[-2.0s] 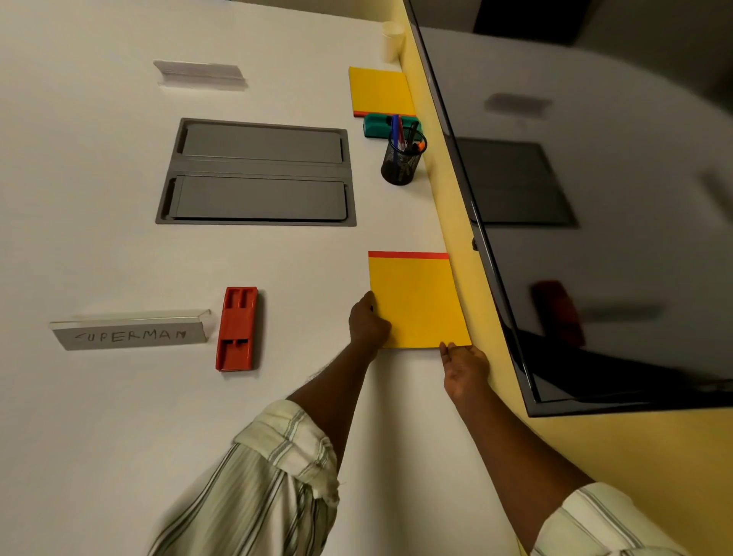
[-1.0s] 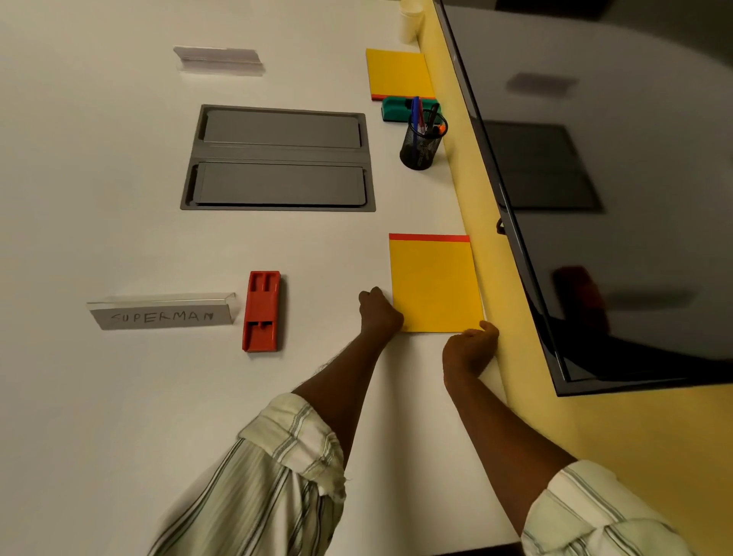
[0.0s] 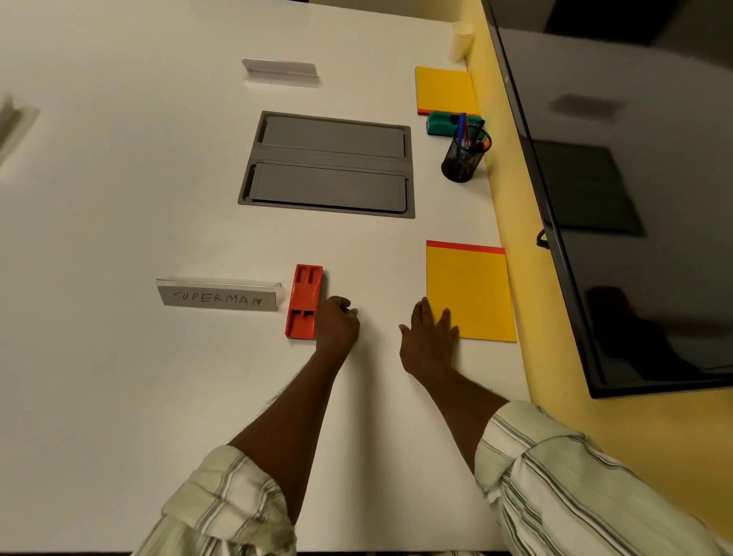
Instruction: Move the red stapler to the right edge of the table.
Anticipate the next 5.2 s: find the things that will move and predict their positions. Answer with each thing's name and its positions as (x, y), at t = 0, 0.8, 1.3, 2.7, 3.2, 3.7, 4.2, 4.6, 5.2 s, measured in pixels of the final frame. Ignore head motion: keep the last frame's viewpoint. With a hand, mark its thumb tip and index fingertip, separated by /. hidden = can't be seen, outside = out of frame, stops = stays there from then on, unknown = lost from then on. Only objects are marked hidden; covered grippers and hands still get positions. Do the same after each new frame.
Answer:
red stapler: (304, 302) (304, 302) (304, 299) (446, 211) (467, 218) stops
left hand: (350, 311)/(346, 304) (325, 304)/(333, 304) (258, 322)/(263, 319) (367, 255)/(361, 238) (364, 260)/(361, 244) (359, 269)/(356, 251) (361, 322)/(365, 290) (381, 365)/(376, 330) (407, 529)/(397, 474)
right hand: (404, 326)/(423, 304) (372, 319)/(387, 301) (290, 298)/(322, 291) (442, 225)/(446, 199) (459, 226)/(466, 205) (445, 231)/(454, 198) (404, 297)/(413, 268) (399, 337)/(422, 317) (403, 459)/(411, 447)

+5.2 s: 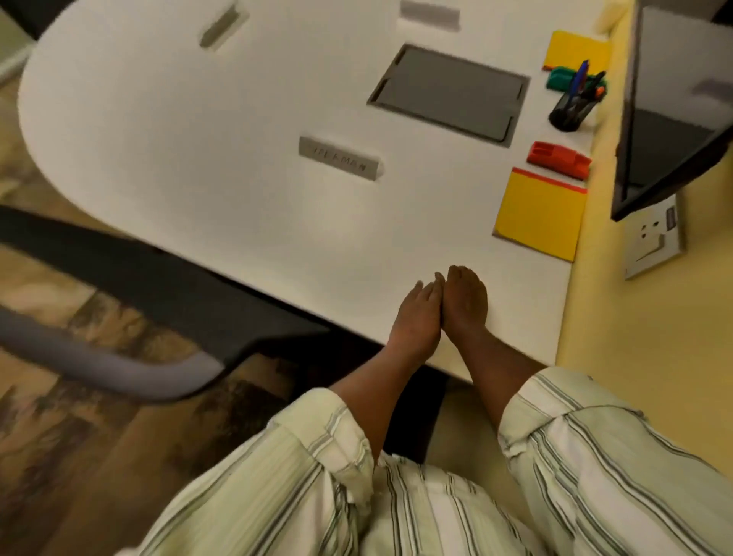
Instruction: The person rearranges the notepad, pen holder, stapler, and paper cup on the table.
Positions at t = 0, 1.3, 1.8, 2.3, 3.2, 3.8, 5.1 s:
left hand: (431, 311)/(436, 277) (47, 416)/(32, 392) outside outside outside outside outside
right hand: (441, 281)/(449, 283) (65, 416)/(90, 393) outside outside outside outside outside

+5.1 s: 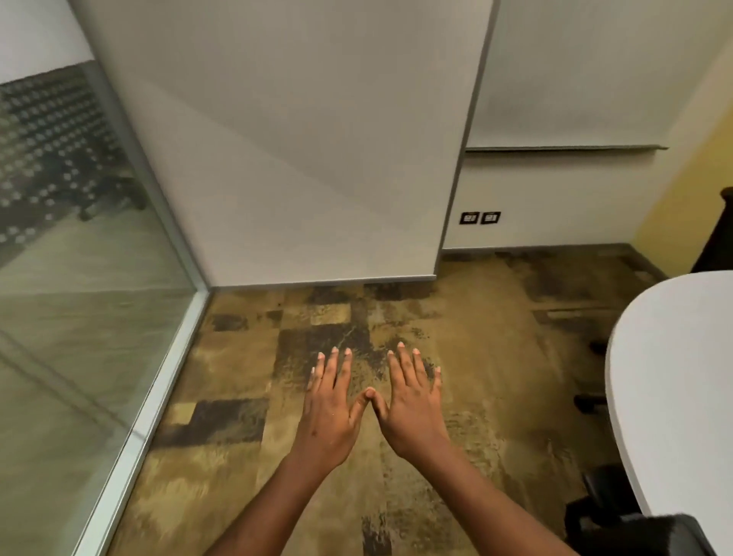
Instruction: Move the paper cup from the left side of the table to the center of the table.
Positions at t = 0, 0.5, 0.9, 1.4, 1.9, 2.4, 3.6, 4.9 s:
left hand: (367, 393)/(344, 350) (428, 266)/(417, 242) (481, 209)/(471, 196) (521, 161)/(518, 153) (580, 144)/(581, 139) (637, 136)/(635, 132) outside outside
right hand: (371, 386)/(396, 349) (439, 274)/(463, 258) (486, 214)/(507, 206) (526, 166)/(548, 164) (585, 151)/(607, 151) (637, 143)/(659, 144) outside outside

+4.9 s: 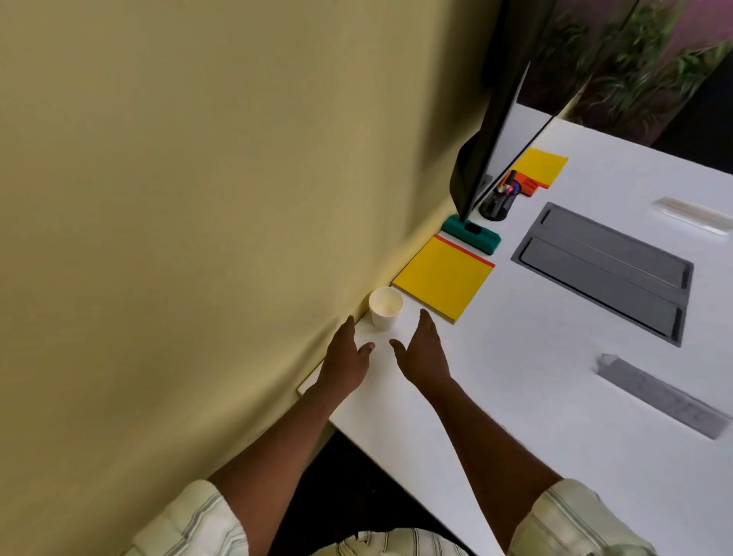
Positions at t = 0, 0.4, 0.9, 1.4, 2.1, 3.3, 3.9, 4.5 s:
white paper cup: (385, 306) (385, 306) (387, 304) (391, 331) (392, 519) outside hidden hidden
white paper cup: (385, 318) (385, 318) (385, 314) (388, 339) (389, 522) outside hidden hidden
left hand: (372, 342)/(351, 316) (377, 333)/(358, 305) (380, 334)/(373, 302) (389, 371)/(384, 325) outside/(389, 478) outside unknown
right hand: (391, 341)/(424, 310) (382, 328)/(408, 291) (380, 321)/(401, 292) (378, 353)/(406, 321) outside/(409, 518) outside unknown

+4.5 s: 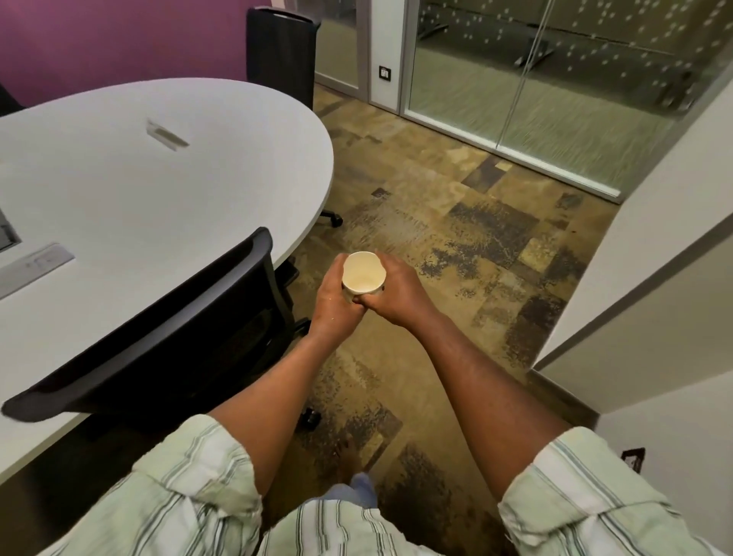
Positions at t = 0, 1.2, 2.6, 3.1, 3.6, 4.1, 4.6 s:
white paper cup: (363, 274) (318, 156) (180, 166) (127, 150) (76, 200) (77, 228) (81, 232)
white paper cup: (362, 283) (323, 154) (188, 161) (160, 184) (122, 205) (113, 214) (117, 212)
left hand: (365, 300)/(361, 260) (334, 153)/(311, 137) (204, 164)/(171, 168) (177, 177)/(143, 187) (143, 199)/(104, 211) (133, 206)/(97, 220) (137, 204)/(100, 218)
right hand: (353, 299)/(379, 249) (324, 162)/(315, 142) (189, 158)/(175, 147) (134, 145)/(115, 132) (83, 201)/(72, 189) (83, 230)/(74, 217) (98, 227)/(80, 203)

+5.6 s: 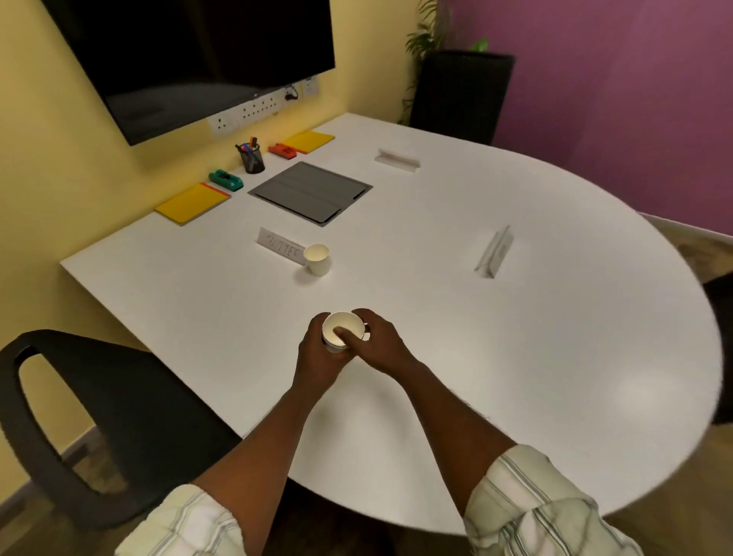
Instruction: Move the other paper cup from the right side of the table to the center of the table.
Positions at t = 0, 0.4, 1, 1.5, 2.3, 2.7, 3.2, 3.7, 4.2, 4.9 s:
white paper cup: (342, 330) (384, 389) (595, 448) outside outside outside outside outside outside outside
left hand: (358, 352)/(335, 320) (391, 422)/(377, 375) (617, 492)/(583, 428) outside outside outside outside outside outside outside
right hand: (335, 330)/(346, 321) (365, 414)/(394, 368) (579, 479)/(592, 425) (724, 525)/(723, 473) outside outside outside outside outside outside

